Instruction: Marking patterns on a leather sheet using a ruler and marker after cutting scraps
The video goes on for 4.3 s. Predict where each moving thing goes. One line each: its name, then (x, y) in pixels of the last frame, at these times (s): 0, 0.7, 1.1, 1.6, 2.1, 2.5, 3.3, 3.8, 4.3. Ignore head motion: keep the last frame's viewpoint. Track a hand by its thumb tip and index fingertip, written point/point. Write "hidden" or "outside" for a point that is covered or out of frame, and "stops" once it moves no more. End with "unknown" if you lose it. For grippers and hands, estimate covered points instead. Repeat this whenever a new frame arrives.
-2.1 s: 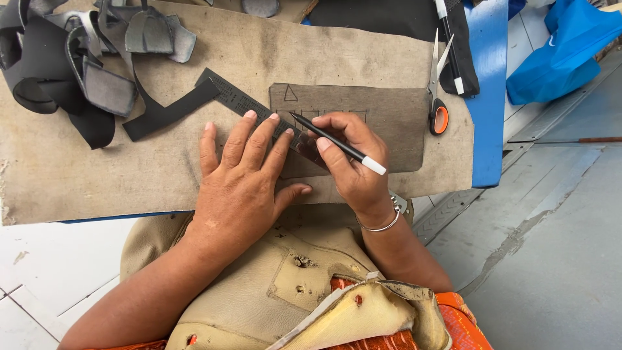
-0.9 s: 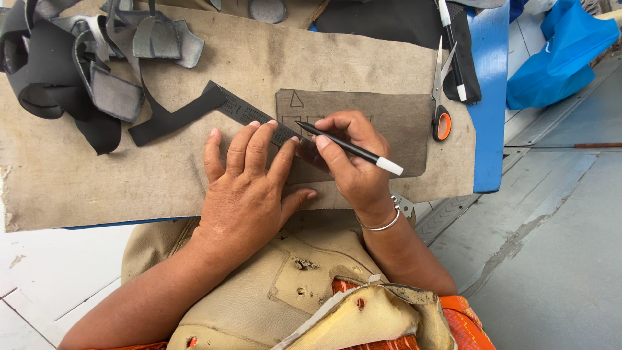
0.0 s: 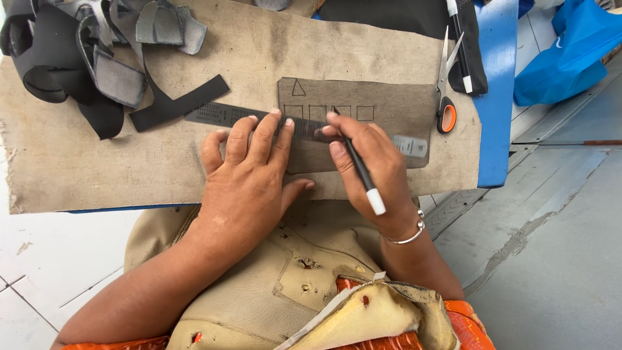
steel ruler: (306, 130) (317, 112) (312, 143) stops
black marker with white end: (358, 160) (388, 145) (374, 154) (363, 143) (350, 136) (353, 130) (352, 126) (346, 126) (351, 129)
left hand: (309, 184)/(285, 124) (314, 166)/(306, 114) (314, 183)/(312, 142) (322, 211)/(315, 153) (326, 216)/(312, 148) (329, 214)/(314, 146) (327, 210)/(315, 146) stops
right hand: (334, 145)/(331, 118) (365, 126)/(363, 95) (356, 145)/(347, 126) (336, 137)/(328, 124) (318, 133)/(314, 129) (321, 129)/(316, 124) (325, 129)/(318, 122) (318, 128)/(313, 123) (323, 129)/(320, 127)

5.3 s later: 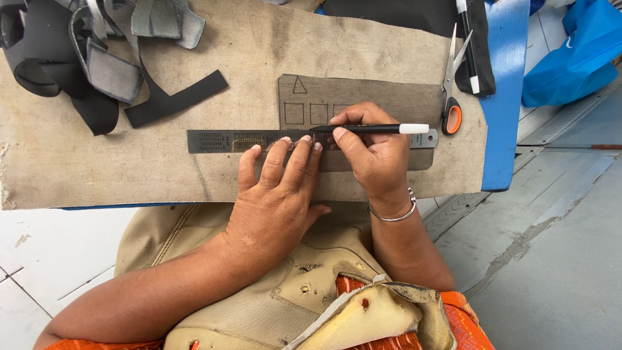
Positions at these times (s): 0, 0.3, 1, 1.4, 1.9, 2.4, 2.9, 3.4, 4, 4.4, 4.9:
steel ruler: (312, 140) (313, 140) (314, 140) (316, 140) (348, 140) stops
black marker with white end: (369, 128) (380, 130) (398, 128) (405, 131) (437, 128) (418, 129) (413, 127) (412, 132) (425, 133) (436, 131) (444, 132)
left hand: (325, 210)/(316, 147) (325, 209)/(317, 146) (335, 207)/(316, 146) (335, 205)/(321, 142) (367, 215)/(364, 143) (369, 214)/(365, 139) (365, 216)/(358, 144) (363, 214)/(358, 142) stops
right hand: (341, 128)/(335, 125) (350, 128)/(347, 127) (367, 129)/(363, 125) (375, 129)/(373, 126) (408, 126)/(403, 121) (390, 128)/(385, 123) (384, 127)/(380, 124) (384, 130)/(380, 128) (396, 131)/(393, 127) (406, 131)/(402, 125) (415, 129)/(411, 126)

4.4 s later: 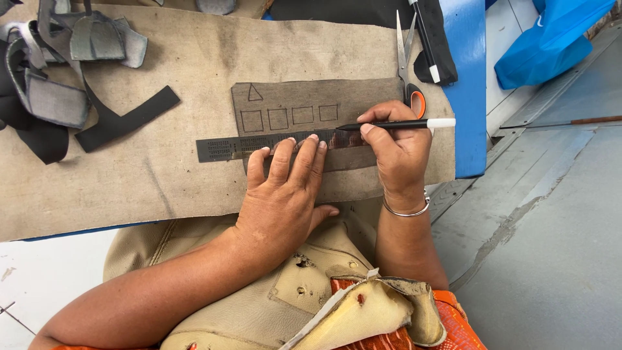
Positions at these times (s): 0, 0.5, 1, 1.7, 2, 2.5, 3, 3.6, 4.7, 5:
steel ruler: (315, 141) (316, 140) (316, 141) (298, 146) (276, 161) (268, 164) (259, 161) (256, 159) stops
black marker with white end: (396, 124) (403, 125) (413, 123) (428, 124) (352, 156) (340, 179) (316, 145) (303, 150) (313, 153) (312, 151)
left hand: (335, 214)/(321, 147) (334, 212)/(321, 147) (334, 212)/(322, 145) (315, 212)/(305, 153) (290, 207)/(281, 164) (259, 189)/(245, 152) (260, 180)/(245, 153) stops
right hand: (366, 127)/(362, 122) (376, 125)/(372, 122) (383, 123)/(380, 120) (399, 115)/(396, 103) (327, 147)/(313, 135) (314, 171)/(308, 148) (291, 145)/(286, 130) (279, 151)/(273, 140) (289, 151)/(285, 140) (289, 150)/(285, 139)

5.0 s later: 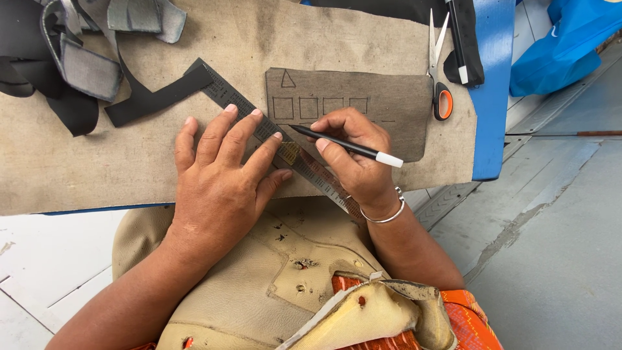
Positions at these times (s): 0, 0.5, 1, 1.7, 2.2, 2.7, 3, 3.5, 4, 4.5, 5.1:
steel ruler: (285, 146) (284, 147) (319, 145) (314, 144) (314, 145) (316, 147) (328, 147) (338, 142) (338, 142) (338, 143) (348, 139)
black marker with white end: (345, 144) (369, 162) (356, 150) (354, 147) (351, 148) (367, 157) (381, 152) (378, 150) (376, 150) (389, 155) (402, 148)
left hand: (289, 167)/(276, 139) (283, 188)/(271, 147) (311, 189)/(306, 140) (309, 187)/(306, 139) (308, 187)/(306, 139) (310, 186)/(308, 140) (320, 188)/(319, 139) (330, 186)/(328, 136) (330, 187)/(329, 135) (330, 185)/(329, 135) (338, 184)/(338, 130)
right hand: (321, 141)/(319, 130) (343, 156)/(339, 132) (333, 142)/(332, 130) (332, 139)/(328, 130) (330, 140)/(326, 130) (345, 148)/(342, 140) (360, 141)/(355, 130) (357, 142)/(354, 130) (355, 140)/(353, 129) (367, 145)/(364, 138) (381, 138)/(377, 131)

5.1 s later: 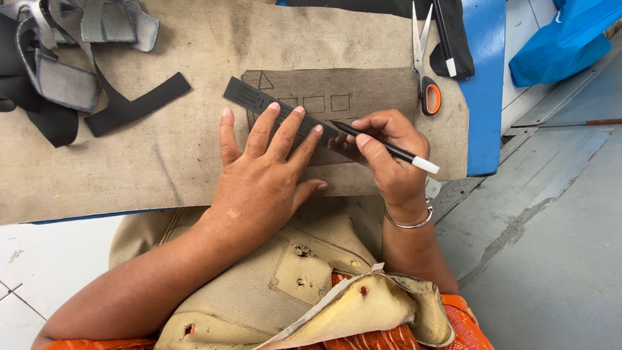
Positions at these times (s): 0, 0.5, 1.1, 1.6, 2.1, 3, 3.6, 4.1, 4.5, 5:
steel ruler: (329, 139) (330, 137) (332, 137) (349, 130) (348, 131) (363, 127) (363, 126) (365, 127) (366, 126) (378, 124)
black marker with white end: (384, 146) (378, 146) (393, 151) (404, 141) (400, 143) (422, 140) (418, 142) (431, 146) (387, 134) (411, 138)
brown leather sheet with drawn shapes: (330, 117) (330, 117) (330, 117) (330, 117) (330, 117) (330, 117) (330, 117) (330, 117) (330, 117) (320, 124)
left hand: (322, 184)/(318, 130) (323, 184)/(320, 129) (327, 181)/(320, 128) (344, 174)/(337, 121) (341, 175)/(336, 122) (356, 173)/(350, 116) (355, 171)/(351, 114) (352, 170)/(351, 116) (326, 146)/(316, 86) (262, 97)/(261, 90)
right hand: (362, 137)/(358, 129) (357, 137)/(352, 128) (372, 141)/(366, 135) (384, 131)/(378, 125) (379, 132)/(374, 125) (403, 128)/(398, 122) (399, 130)/(393, 124) (411, 136)/(405, 130) (363, 141)/(369, 113) (384, 131)/(389, 118)

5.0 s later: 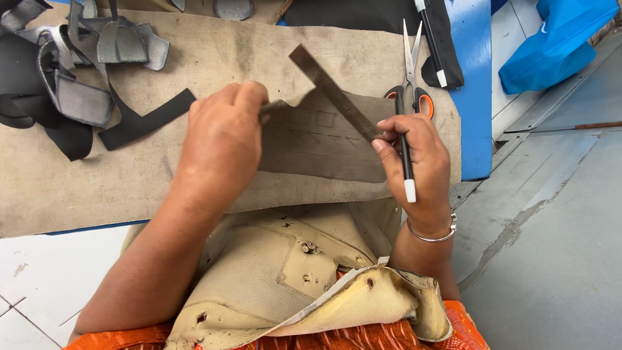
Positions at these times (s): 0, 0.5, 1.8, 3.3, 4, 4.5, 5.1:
steel ruler: (374, 133) (322, 136) (303, 153) (310, 139) (333, 136) (323, 129) (284, 143)
black marker with white end: (405, 146) (365, 149) (378, 138) (397, 151) (362, 150) (366, 147) (324, 133)
brown leather sheet with drawn shapes: (319, 134) (285, 121) (285, 121) (285, 121) (289, 115) (290, 110) (291, 107)
left hand: (265, 110)/(264, 104) (225, 123)/(173, 64) (302, 202)/(292, 153) (308, 175)/(295, 135) (311, 207)/(304, 164) (314, 220)/(319, 185) (309, 208)/(301, 157)
right hand: (379, 140)/(384, 128) (338, 140)/(337, 131) (363, 131)/(351, 108) (367, 138)/(359, 126) (344, 157)/(342, 129) (340, 141)/(336, 127) (303, 133)/(293, 127)

